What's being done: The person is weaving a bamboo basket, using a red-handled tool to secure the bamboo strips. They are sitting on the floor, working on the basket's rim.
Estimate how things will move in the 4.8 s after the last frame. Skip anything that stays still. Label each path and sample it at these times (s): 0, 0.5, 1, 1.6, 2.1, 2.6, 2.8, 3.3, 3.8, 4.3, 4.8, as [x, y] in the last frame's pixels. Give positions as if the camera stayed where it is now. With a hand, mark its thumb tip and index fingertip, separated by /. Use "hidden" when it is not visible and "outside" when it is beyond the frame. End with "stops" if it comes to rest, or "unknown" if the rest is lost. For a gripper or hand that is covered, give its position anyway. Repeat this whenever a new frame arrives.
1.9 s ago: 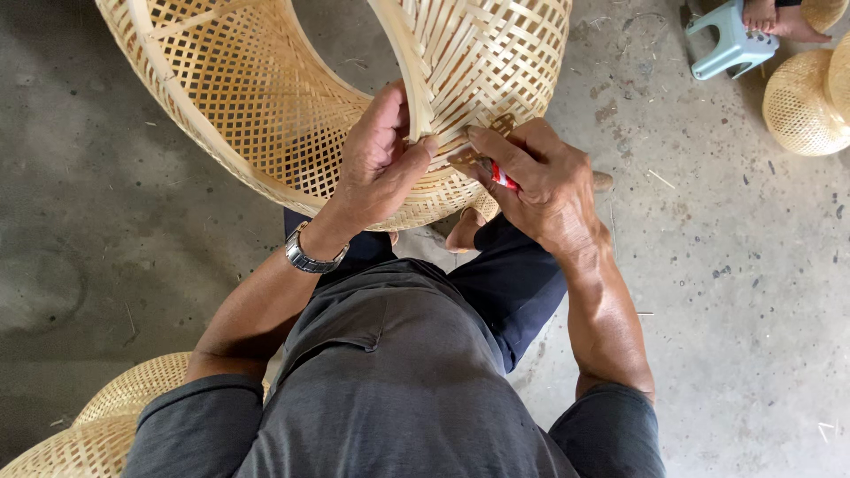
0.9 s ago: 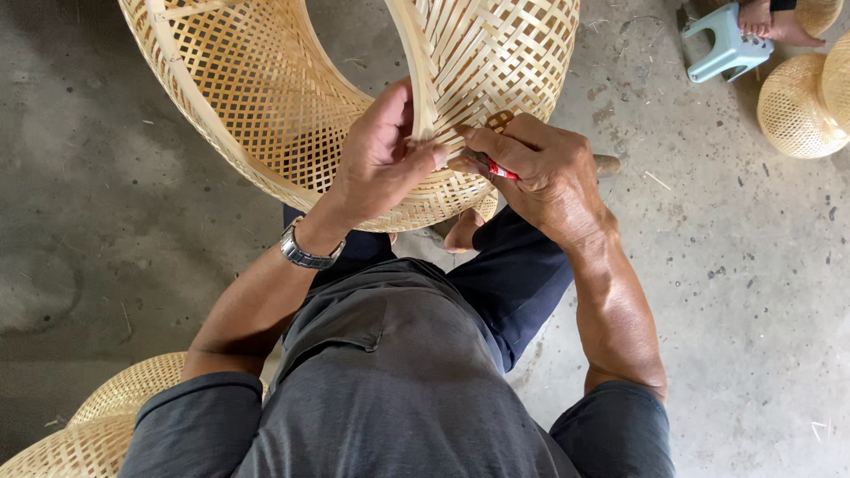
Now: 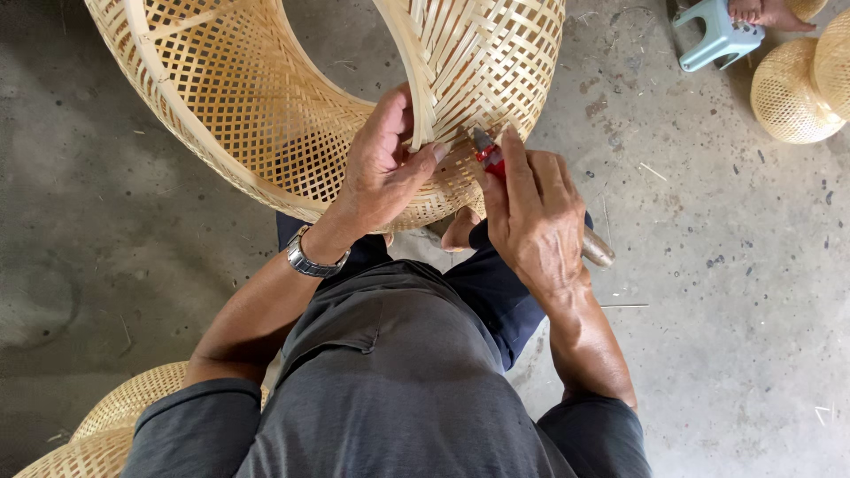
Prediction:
large woven bamboo basket: [329, 101] [327, 101] [329, 103] [332, 104] [335, 104] [319, 99] [313, 96] [312, 94] [305, 91] [299, 84] [310, 95]
knife with red band and wooden handle: [507, 179] [502, 177] [494, 180] [494, 182] [487, 190] [466, 194] [466, 194] [464, 192] [464, 188] [469, 184] [493, 186]
left hand: [442, 142]/[436, 87] [442, 143]/[437, 88] [443, 141]/[437, 90] [438, 144]/[440, 94] [429, 142]/[433, 91] [429, 141]/[429, 96] [428, 142]/[424, 91] [431, 146]/[435, 100] [435, 150]/[434, 101] [428, 139]/[423, 87] [424, 132]/[422, 92]
right hand: [489, 173]/[511, 130] [468, 172]/[498, 126] [458, 179]/[485, 133] [463, 182]/[480, 139] [461, 189]/[472, 157] [464, 194]/[454, 183] [465, 192]/[453, 188] [468, 180]/[454, 176] [469, 176]/[461, 175] [475, 168]/[459, 173] [455, 181]/[468, 140]

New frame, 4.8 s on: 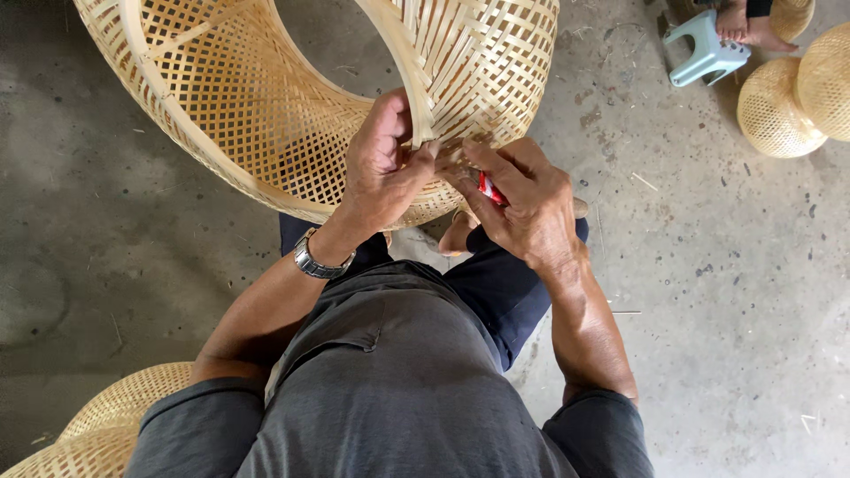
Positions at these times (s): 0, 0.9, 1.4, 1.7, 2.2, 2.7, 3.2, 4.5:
knife with red band and wooden handle: [497, 191] [496, 177] [498, 173] [497, 158] [500, 159] [545, 151] [503, 204] [513, 173]
left hand: [429, 137]/[429, 98] [430, 147]/[433, 103] [433, 146]/[437, 105] [439, 146]/[434, 101] [438, 146]/[440, 108] [438, 143]/[436, 101] [437, 145]/[439, 104] [441, 154]/[443, 111]
right hand: [459, 186]/[474, 146] [459, 182]/[450, 132] [469, 167]/[462, 135] [463, 158]/[452, 138] [455, 157]/[449, 140] [522, 149]/[514, 108] [462, 208]/[479, 152] [485, 165]/[521, 116]

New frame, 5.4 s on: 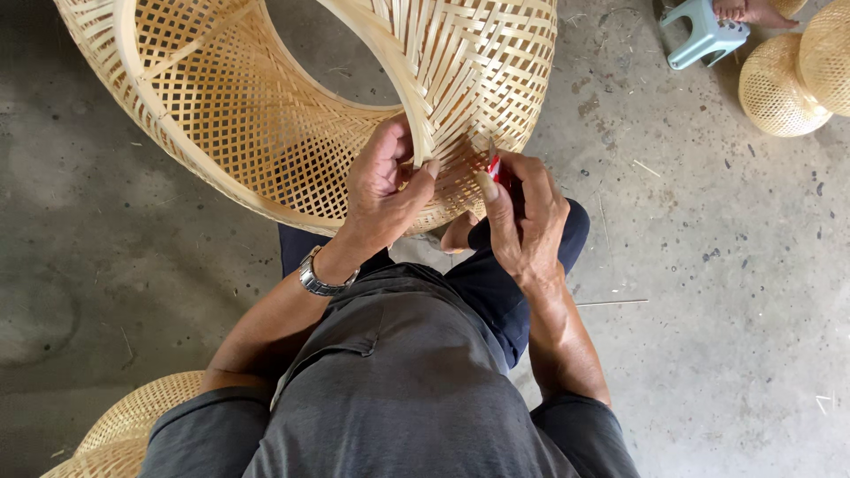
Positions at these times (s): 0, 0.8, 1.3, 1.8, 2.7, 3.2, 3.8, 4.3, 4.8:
knife with red band and wooden handle: [495, 173] [499, 190] [498, 189] [492, 191] [487, 184] [485, 188] [495, 173] stops
left hand: [434, 161]/[429, 120] [444, 161]/[435, 124] [445, 165]/[441, 129] [444, 160]/[440, 129] [431, 155]/[431, 115] [433, 153]/[433, 123] [438, 155]/[438, 118] [443, 152]/[445, 118] [448, 153]/[448, 119]
right hand: [485, 179]/[499, 159] [471, 186]/[497, 159] [472, 185]/[494, 154] [461, 191]/[481, 157] [458, 192]/[475, 154] [459, 189]/[471, 155] [469, 173]/[489, 137] [467, 180]/[485, 144] [464, 184]/[480, 149]

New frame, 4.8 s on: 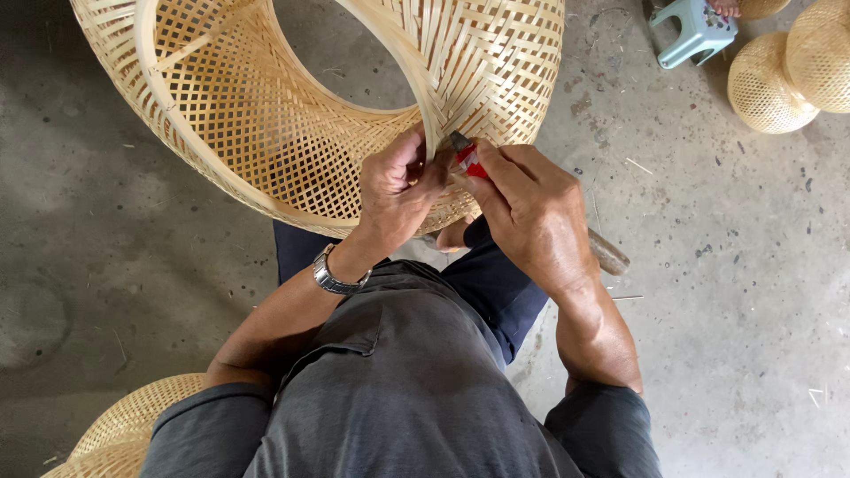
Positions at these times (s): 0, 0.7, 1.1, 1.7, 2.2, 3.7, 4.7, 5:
large woven bamboo basket: [320, 106] [325, 105] [324, 107] [327, 112] [323, 111] [336, 116] stops
knife with red band and wooden handle: [494, 177] [507, 180] [493, 171] [501, 176] [495, 179] [493, 156] [497, 157] [494, 151]
right hand: [465, 181]/[481, 147] [474, 178]/[494, 134] [463, 170]/[468, 123] [446, 216]/[463, 143] [455, 185]/[460, 138] [469, 155]/[456, 132] [452, 159]/[445, 128] [451, 156]/[450, 129]

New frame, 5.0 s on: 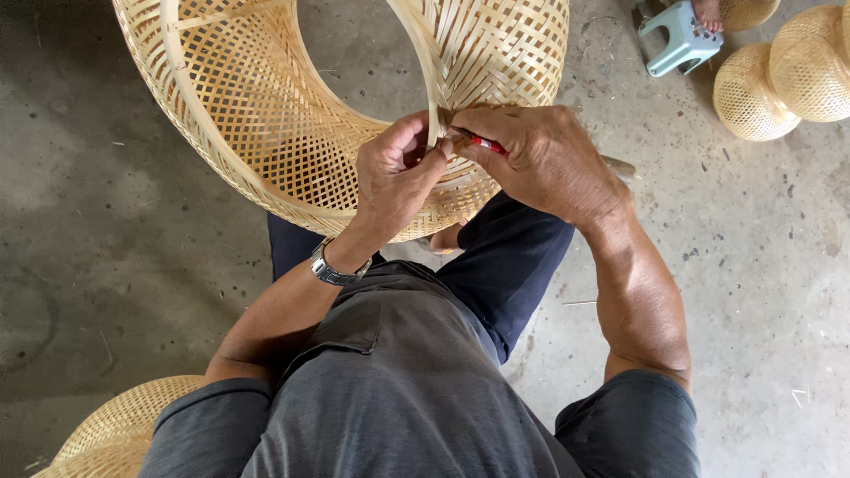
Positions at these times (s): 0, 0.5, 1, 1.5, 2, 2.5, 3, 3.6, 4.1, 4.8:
large woven bamboo basket: [339, 109] [338, 105] [349, 106] [328, 101] [313, 99] [305, 94] [300, 94] [302, 95] [296, 94] [306, 97]
knife with red band and wooden handle: [499, 147] [588, 136] [562, 161] [537, 164] [526, 216] [491, 183] [493, 180] [494, 180] [493, 175] [500, 178]
left hand: [448, 144]/[446, 116] [443, 144]/[443, 113] [430, 109]/[449, 91] [445, 126]/[459, 90] [443, 151]/[441, 108] [439, 151]/[442, 119] [442, 155]/[445, 123] [443, 151]/[447, 117] [436, 155]/[445, 104] [441, 147]/[447, 103]
right hand: [457, 151]/[456, 124] [554, 109]/[595, 72] [509, 153]/[561, 80] [500, 158]/[537, 92] [554, 160]/[544, 136] [468, 177]/[492, 150] [469, 169]/[494, 142] [460, 194]/[487, 144] [463, 175]/[476, 151] [458, 182]/[477, 148]

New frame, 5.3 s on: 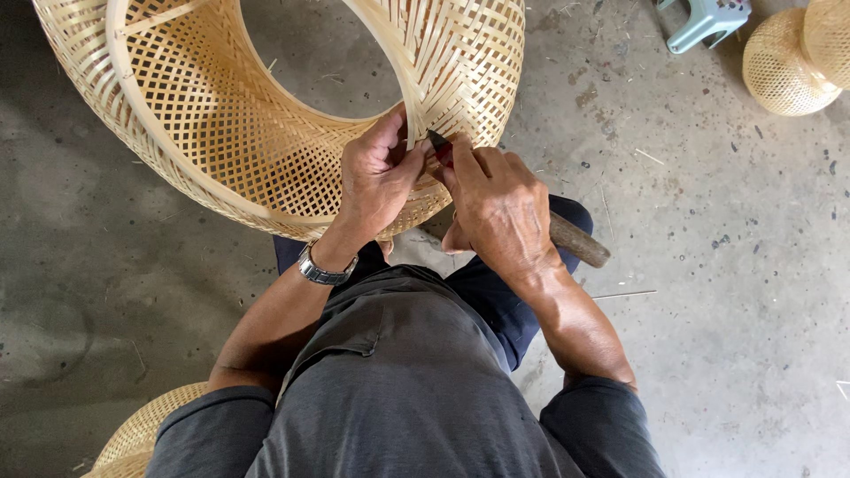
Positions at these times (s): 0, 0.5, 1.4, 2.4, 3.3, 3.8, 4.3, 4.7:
large woven bamboo basket: [282, 106] [288, 100] [302, 109] [308, 107] stops
knife with red band and wooden handle: [478, 175] [477, 187] [499, 140] [506, 139] [548, 132] [552, 136] [552, 145] [553, 151]
left hand: [425, 142]/[426, 99] [421, 144]/[427, 103] [424, 139]/[424, 101] [429, 143]/[430, 104] [424, 144]/[427, 111] [423, 148]/[424, 135] [433, 143]/[428, 141] [441, 144]/[438, 132]
right hand: [447, 186]/[462, 141] [430, 188]/[443, 127] [454, 154]/[450, 109] [463, 150]/[455, 111] [496, 116]/[519, 85] [492, 129]/[537, 70] [495, 137]/[542, 77] [500, 145]/[542, 90]

